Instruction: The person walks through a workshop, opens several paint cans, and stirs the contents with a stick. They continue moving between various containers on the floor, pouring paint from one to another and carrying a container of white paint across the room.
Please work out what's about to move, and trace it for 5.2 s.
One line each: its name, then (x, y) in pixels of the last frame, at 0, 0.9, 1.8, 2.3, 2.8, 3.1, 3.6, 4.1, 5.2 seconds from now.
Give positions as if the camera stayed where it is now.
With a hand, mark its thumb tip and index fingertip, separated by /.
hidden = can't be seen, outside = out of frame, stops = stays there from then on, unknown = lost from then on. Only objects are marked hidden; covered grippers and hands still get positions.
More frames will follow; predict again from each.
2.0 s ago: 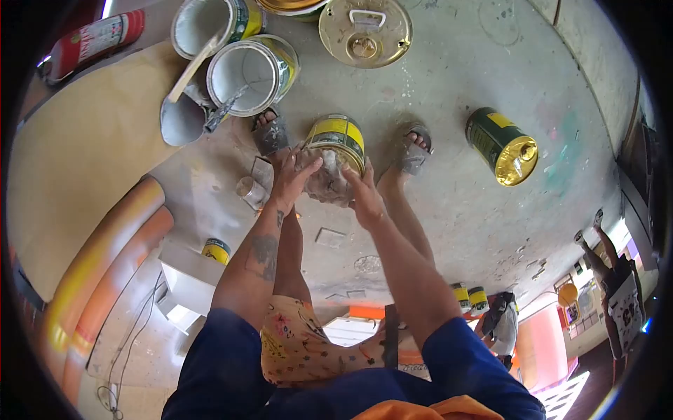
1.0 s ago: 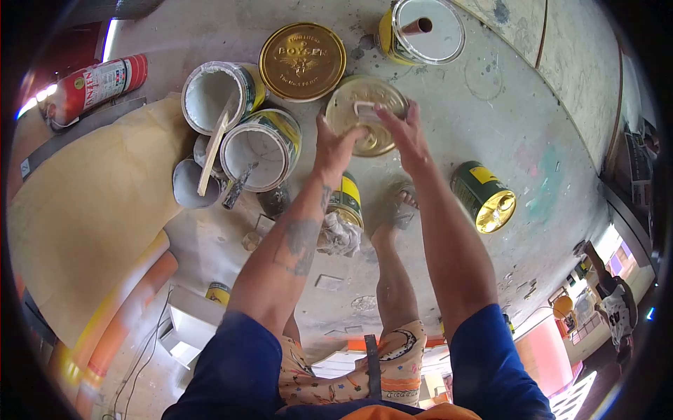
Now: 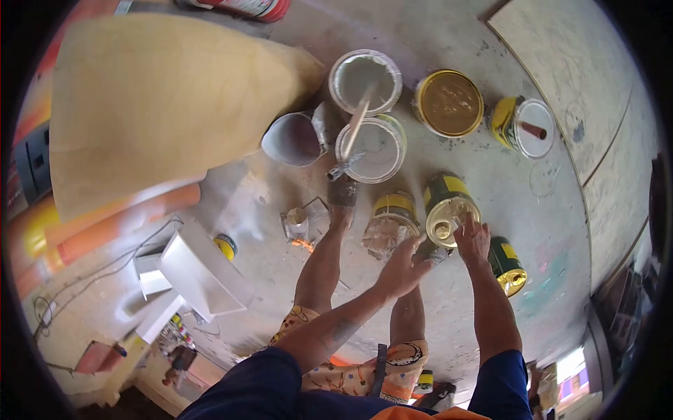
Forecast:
green can with gold top and handle: (451, 212) (450, 338) (478, 385) (404, 394) (239, 367) (198, 356) (186, 352) stops
cut-open can with lid flap: (294, 139) (292, 151) (272, 402) (291, 419) (273, 415) (253, 414) (232, 396) (209, 389) (204, 384)
left hand: (430, 263)/(421, 236) (283, 167)/(290, 172) (276, 413)/(285, 411) outside outside/(278, 418) (254, 417)/(254, 414) (232, 399)/(233, 397) (210, 391)/(209, 389) (204, 385)/(204, 384)
right hand: (461, 229)/(464, 217) (462, 375)/(453, 380) (479, 395)/(480, 393) (393, 398)/(401, 385) (233, 371)/(237, 364) (196, 358)/(196, 354) (188, 355)/(187, 350) (182, 350)/(183, 350) (183, 351)/(184, 350)

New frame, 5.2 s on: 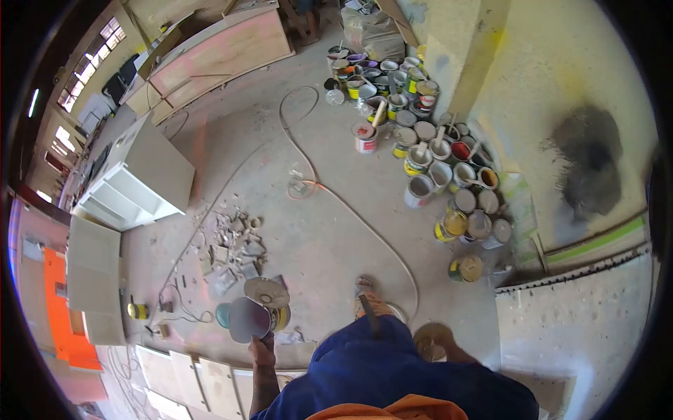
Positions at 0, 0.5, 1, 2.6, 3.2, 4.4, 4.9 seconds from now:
green can with gold top and handle: (432, 341) (362, 119) (335, 97) (353, 104) hidden hidden hidden
cut-open can with lid flap: (254, 317) (243, 180) (286, 90) (346, 98) hidden hidden hidden
left hand: (254, 333)/(260, 330) (240, 189)/(246, 189) (280, 95)/(283, 99) (310, 101)/(312, 104) (362, 127)/(362, 129) outside outside
right hand: (431, 335)/(431, 336) (373, 131)/(377, 131) (338, 104)/(339, 109) (333, 108)/(338, 116) (275, 187)/(276, 191) outside outside

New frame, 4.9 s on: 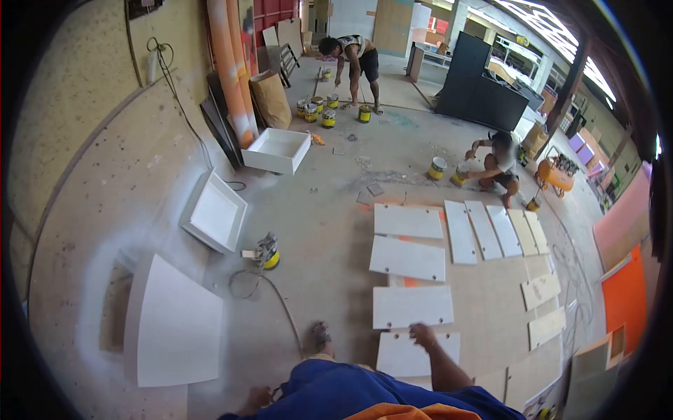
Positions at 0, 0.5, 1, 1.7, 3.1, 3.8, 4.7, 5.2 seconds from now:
open paint can with dark-handled scraper: (311, 112) (311, 112) (311, 112) (311, 112) (311, 112) (311, 112) (328, 96) (340, 83)
left hand: (274, 394)/(268, 388) (279, 212)/(277, 213) (305, 188)/(304, 188) (325, 107)/(325, 110) (329, 98)/(329, 100) (315, 105)/(317, 110) (324, 96)/(321, 95) (335, 86)/(335, 83)
right hand: (410, 329)/(409, 330) (409, 254)/(407, 257) (400, 124)/(400, 128) (397, 115)/(396, 119) (364, 76)/(365, 79) (349, 89)/(349, 92) stops

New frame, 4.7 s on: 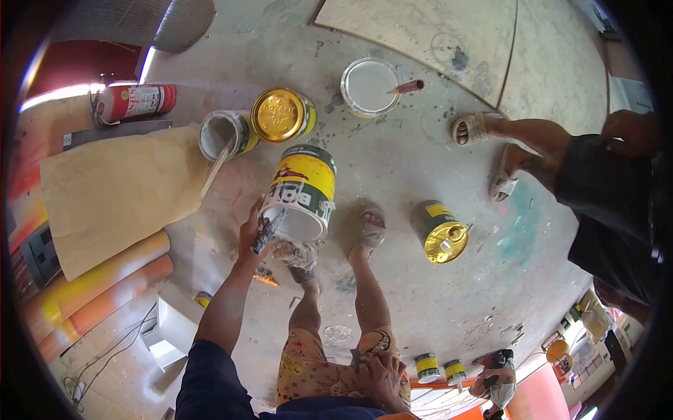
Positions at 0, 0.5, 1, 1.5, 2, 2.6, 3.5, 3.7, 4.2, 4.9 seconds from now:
open paint can with dark-handled scraper: (301, 194) (374, 234) (415, 274) (432, 354) (479, 389) (588, 342) stops
open can of white paint: (370, 87) (370, 87) (370, 87) (370, 87) (370, 87) (370, 87) (383, 95) (386, 110) (362, 174) (346, 202)
putty knife with reddish handle: (407, 87) (407, 87) (407, 87) (407, 87) (407, 87) (407, 87) (407, 87) (407, 87) (387, 191) (371, 215)
left hand: (270, 224)/(260, 197) (319, 253)/(335, 233) (374, 273)/(371, 246) (382, 349)/(376, 328) (437, 401)/(422, 374) (409, 189)/(393, 202) (368, 96)/(352, 105) (370, 110)/(354, 122) (347, 174)/(334, 181) (355, 235)/(352, 237)
right hand: (363, 369)/(367, 361) (362, 371)/(367, 361) (356, 372)/(358, 362) (333, 382)/(336, 373) (342, 399)/(346, 389) (387, 342)/(394, 327) (441, 285)/(444, 273) (445, 242)/(457, 227) (387, 198)/(395, 190) (366, 223)/(370, 222)

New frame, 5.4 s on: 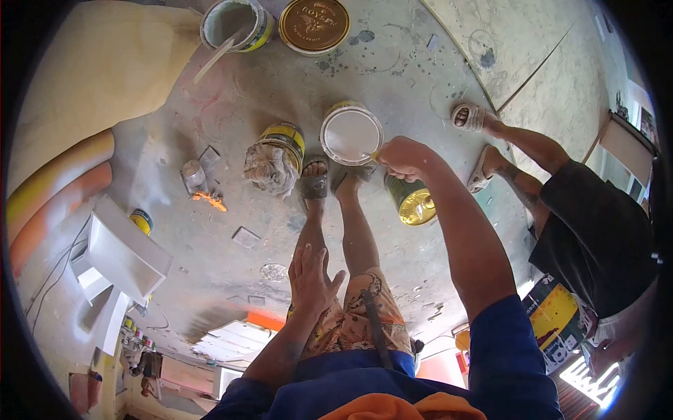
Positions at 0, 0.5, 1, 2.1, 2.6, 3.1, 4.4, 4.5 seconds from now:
open can of white paint: (351, 133) (351, 133) (351, 133) (351, 133) (355, 139) (358, 144) (333, 357) (326, 365)
putty knife with reddish handle: (374, 156) (372, 156) (362, 160) (377, 164) (376, 178) (380, 187) (337, 400) (327, 402)
left hand: (341, 275)/(322, 251) (333, 274)/(316, 252) (334, 276)/(317, 256) (337, 256)/(317, 239) (338, 141)/(316, 142) (342, 147)/(319, 156) (323, 355)/(305, 346) (318, 363)/(301, 353)
right hand: (381, 166)/(386, 173) (374, 167)/(382, 172) (375, 180)/(374, 176) (389, 179)/(389, 180) (384, 192)/(388, 179) (391, 212)/(394, 194) (340, 415)/(339, 408) (331, 415)/(331, 408)

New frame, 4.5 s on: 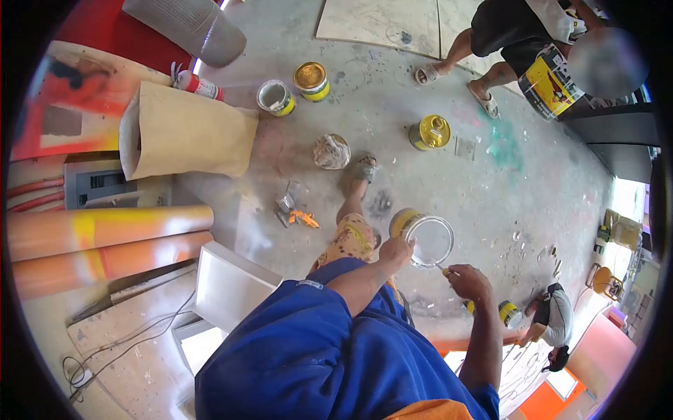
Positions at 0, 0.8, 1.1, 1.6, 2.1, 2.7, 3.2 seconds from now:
open can of white paint: (424, 238) (435, 223) (418, 161) (317, 50) (217, 64) (259, 51) (382, 64)
putty knife with reddish handle: (444, 271) (451, 260) (437, 191) (328, 43) hidden hidden hidden
left hand: (415, 239)/(401, 249) (424, 223)/(407, 232) (405, 162)/(388, 175) (300, 58)/(284, 80) (206, 80)/(209, 105) (241, 66)/(238, 89) (363, 60)/(342, 74)
right hand: (451, 273)/(451, 275) (457, 267)/(455, 268) (441, 194)/(442, 200) (334, 48)/(339, 56) (236, 46)/(241, 51) (276, 37)/(279, 46) (400, 89)/(397, 93)

